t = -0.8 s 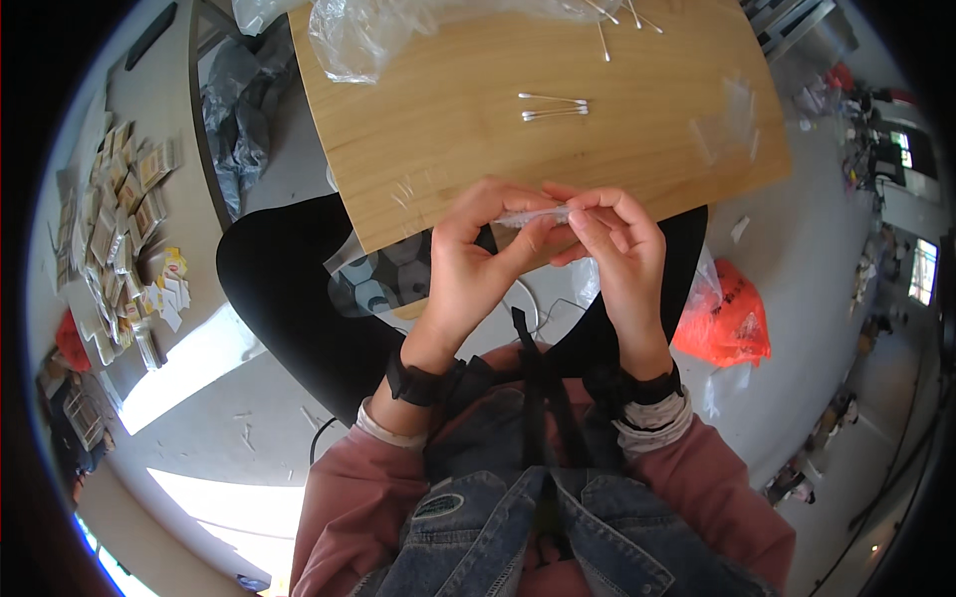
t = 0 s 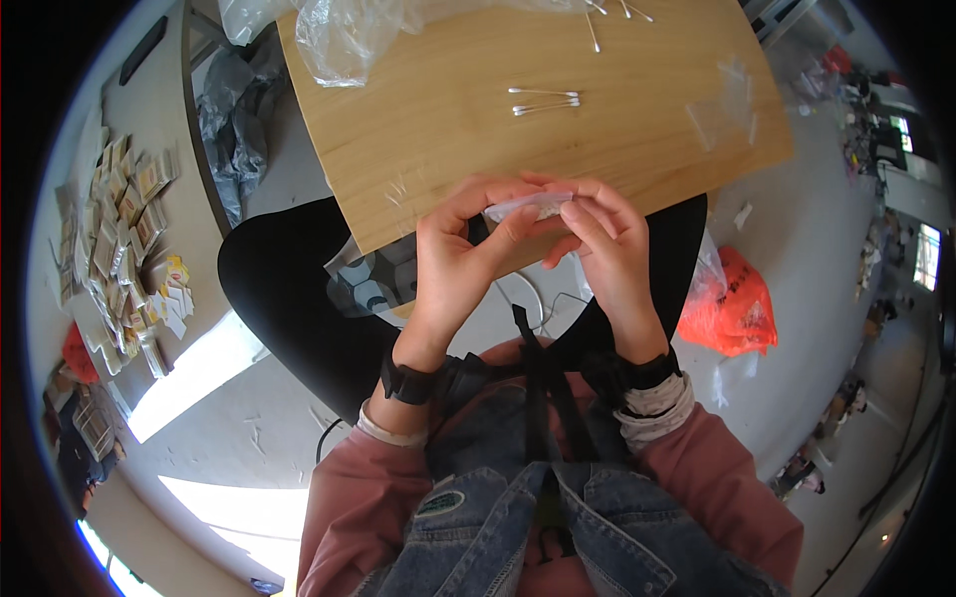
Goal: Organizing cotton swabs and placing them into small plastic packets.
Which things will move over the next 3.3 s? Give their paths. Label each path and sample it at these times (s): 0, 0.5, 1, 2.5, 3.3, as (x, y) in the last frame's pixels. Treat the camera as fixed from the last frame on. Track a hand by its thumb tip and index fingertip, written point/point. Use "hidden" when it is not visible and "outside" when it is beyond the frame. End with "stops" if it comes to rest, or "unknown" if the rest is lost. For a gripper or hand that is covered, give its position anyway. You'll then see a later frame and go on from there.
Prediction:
clear packet of cotton swabs with yellow label: (532, 210) (545, 205) (548, 214) (580, 209) (551, 203)
left hand: (533, 214)/(534, 193) (521, 212)/(537, 189) (531, 211)/(536, 191) (518, 241)/(515, 163) (387, 198)/(366, 156)
right hand: (561, 208)/(550, 187) (564, 199)/(563, 188) (570, 200)/(565, 192) (641, 146)/(605, 162) (587, 149)/(593, 181)

